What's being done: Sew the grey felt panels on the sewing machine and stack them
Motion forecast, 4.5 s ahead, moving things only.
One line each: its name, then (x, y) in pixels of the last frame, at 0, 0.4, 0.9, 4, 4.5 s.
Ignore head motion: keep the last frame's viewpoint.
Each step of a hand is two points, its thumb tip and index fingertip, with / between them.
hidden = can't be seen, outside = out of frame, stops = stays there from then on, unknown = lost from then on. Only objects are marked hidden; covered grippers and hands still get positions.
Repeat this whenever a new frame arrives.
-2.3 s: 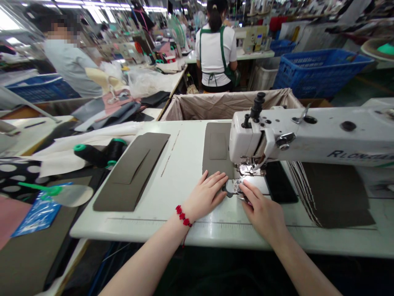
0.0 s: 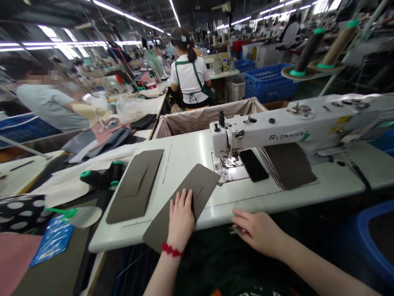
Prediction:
grey felt panel: (184, 207) (204, 207) (202, 207) (137, 183) (137, 183)
grey felt panel: (384, 237) (384, 237) (384, 237) (214, 219) (215, 209)
small thread snips: (238, 229) (271, 217) (259, 223) (233, 189) (220, 181)
left hand: (189, 202)/(193, 188) (207, 206)/(217, 199) (245, 218)/(246, 220) unknown
right hand: (239, 218)/(232, 212) (272, 223)/(268, 221) (262, 229)/(262, 231) (227, 192)/(232, 196) (222, 181)/(217, 179)

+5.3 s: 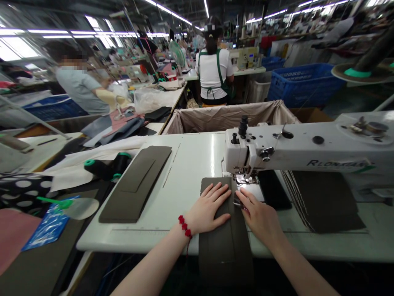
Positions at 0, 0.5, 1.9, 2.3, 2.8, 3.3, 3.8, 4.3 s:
grey felt panel: (223, 232) hidden (220, 217) (219, 202) (218, 184) (215, 173) (215, 162) (214, 160)

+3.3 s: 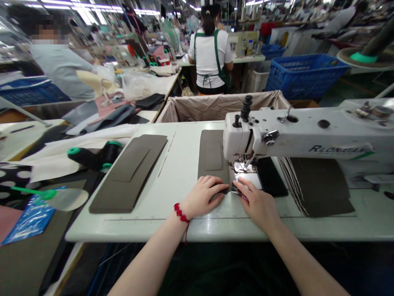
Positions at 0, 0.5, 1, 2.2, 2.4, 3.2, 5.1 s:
grey felt panel: (213, 161) (212, 151) (212, 148) (208, 156) (192, 190) (200, 212) hidden
small thread snips: (236, 193) (237, 193) (237, 193) (239, 193) (239, 192) (280, 251) outside
left hand: (223, 195)/(231, 187) (221, 189)/(227, 178) (222, 189)/(226, 175) (212, 179)/(209, 166) (195, 192)/(193, 178) (257, 244)/(261, 236) unknown
right hand: (244, 195)/(235, 182) (244, 195)/(235, 183) (244, 195)/(235, 183) (244, 196)/(236, 183) (245, 196)/(237, 184) (280, 259)/(279, 259) outside

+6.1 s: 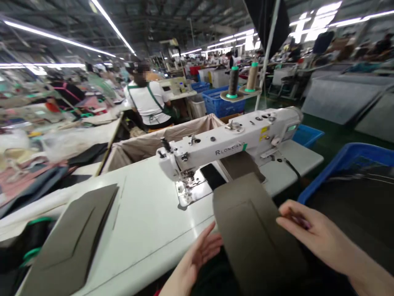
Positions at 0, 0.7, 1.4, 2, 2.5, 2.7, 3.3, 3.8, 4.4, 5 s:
grey felt panel: (283, 238) (171, 253) (175, 231) (173, 231) (172, 228) (171, 223) (168, 209) (164, 195) (157, 184) (155, 176)
small thread snips: (285, 218) (190, 204) (192, 205) stops
left hand: (190, 259)/(209, 227) (181, 241)/(180, 216) (187, 228)/(183, 200) (187, 225)/(183, 199) (181, 222)/(186, 207) (180, 220)/(186, 207) (180, 219)/(186, 205) (179, 217)/(183, 204) (181, 211)/(182, 199) (180, 204)/(179, 189)

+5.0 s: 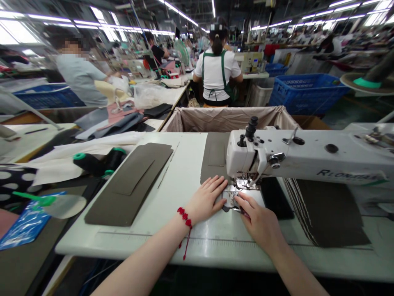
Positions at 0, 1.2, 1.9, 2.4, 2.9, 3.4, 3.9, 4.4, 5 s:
grey felt panel: (215, 158) (186, 195) (219, 246) (215, 239) stops
small thread snips: (238, 210) (238, 209) (295, 257) (295, 284) (279, 274) (284, 275) (288, 272) (284, 275) (283, 274)
left hand: (226, 200)/(229, 182) (214, 187)/(209, 173) (245, 286)/(264, 273) (268, 272)/(268, 274) (269, 269)/(270, 273) (276, 288)/outside (268, 274)/(273, 279) (275, 266)/(277, 269) (273, 264)/(276, 268)
right hand: (245, 212)/(235, 198) (244, 213)/(236, 199) (299, 256)/(284, 240) outside/(293, 293) (283, 287)/(282, 288) (287, 287)/(290, 293) (289, 281)/(284, 285) (289, 287)/(289, 295) (287, 286)/(285, 291)

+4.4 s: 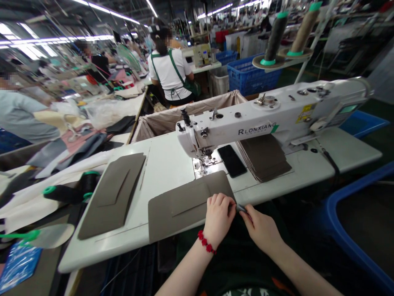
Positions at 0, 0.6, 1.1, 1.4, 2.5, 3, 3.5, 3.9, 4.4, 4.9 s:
grey felt panel: (191, 205) (192, 205) (192, 204) (188, 207) hidden (108, 193) stops
grey felt panel: (368, 226) (368, 226) (368, 226) (368, 226) (368, 226) outside (292, 245) (182, 221) (185, 208) (189, 202)
small thread snips: (241, 209) (241, 209) (248, 203) (234, 214) (386, 199) outside (330, 226) (199, 183) (205, 179) (206, 179)
left hand: (233, 205)/(234, 206) (233, 205)/(234, 206) (213, 200)/(214, 200) (189, 202)/(180, 187) unknown
right hand: (244, 214)/(246, 219) (243, 214)/(244, 218) (245, 211)/(246, 208) (235, 217)/(231, 198) (368, 195)/(369, 196) outside (307, 224)/(316, 229) (203, 185)/(198, 178) (210, 179)/(202, 170) (210, 178)/(202, 170)

